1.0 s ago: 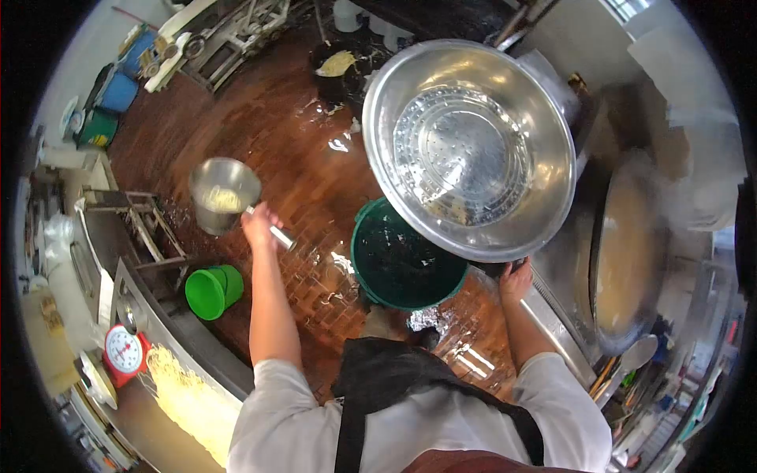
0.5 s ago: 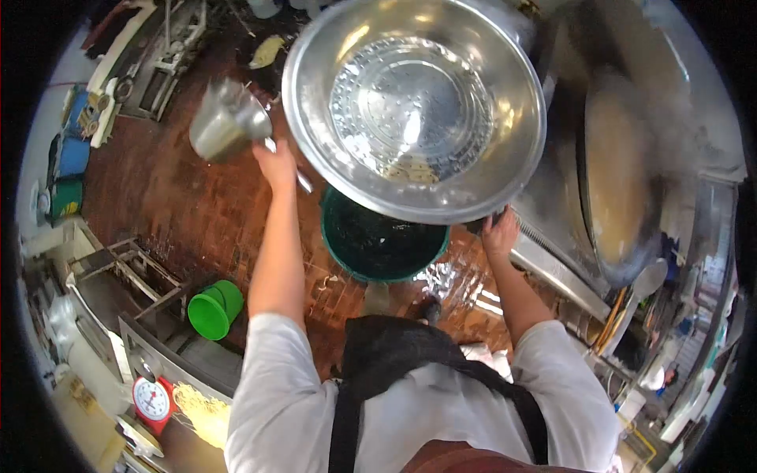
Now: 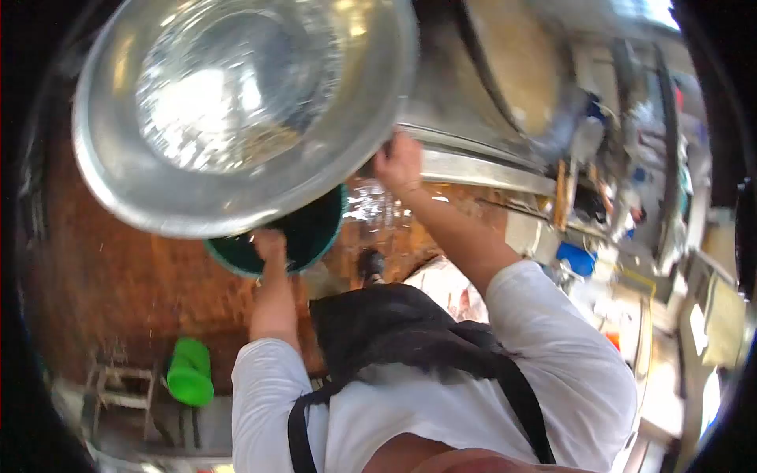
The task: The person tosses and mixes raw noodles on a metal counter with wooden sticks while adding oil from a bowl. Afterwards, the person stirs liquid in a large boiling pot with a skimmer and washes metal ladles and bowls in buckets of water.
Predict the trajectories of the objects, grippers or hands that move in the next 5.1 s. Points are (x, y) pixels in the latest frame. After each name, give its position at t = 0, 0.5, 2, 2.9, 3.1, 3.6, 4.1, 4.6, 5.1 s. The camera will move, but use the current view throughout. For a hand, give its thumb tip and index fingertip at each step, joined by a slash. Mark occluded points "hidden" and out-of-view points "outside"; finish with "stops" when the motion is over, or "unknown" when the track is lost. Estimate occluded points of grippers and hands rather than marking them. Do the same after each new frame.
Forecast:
steel ladle scoop with handle: (187, 219) (281, 209) (496, 123) (241, 224) (262, 210) (291, 208) (382, 270) (615, 178) (672, 100)
left hand: (273, 234)/(270, 239) (288, 244)/(284, 246) (476, 192)/(470, 180) (267, 240)/(257, 242) (263, 228)/(258, 229) (294, 252)/(288, 247) (410, 314)/(398, 309) (588, 225)/(583, 215) (650, 118)/(647, 103)
right hand: (377, 148)/(395, 123) (379, 154)/(401, 122) (458, 167)/(458, 155) (436, 158)/(438, 149) (437, 158)/(436, 149) (437, 159)/(438, 149) (443, 165)/(444, 153) (509, 206)/(506, 198) (522, 213)/(520, 205)

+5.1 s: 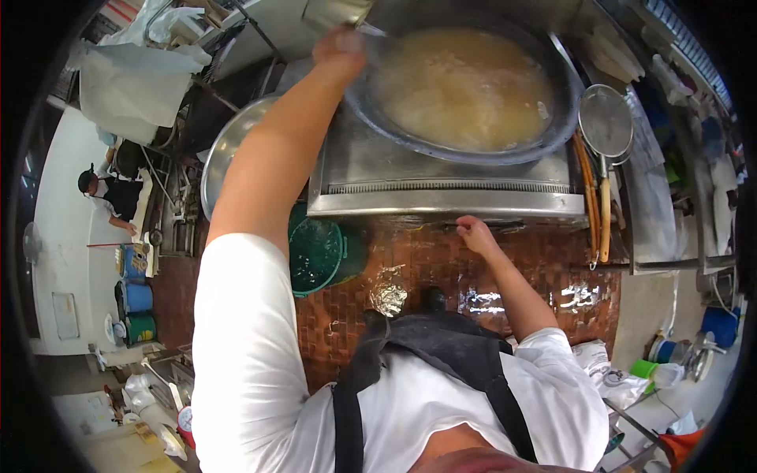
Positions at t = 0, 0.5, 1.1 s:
steel ladle scoop with handle: (337, 12) (324, 126) (331, 170)
left hand: (354, 43)/(348, 40) (344, 157)/(339, 160) (335, 233)/(329, 229)
right hand: (458, 229)/(460, 222) (456, 243)/(458, 236) (441, 250)/(443, 244)

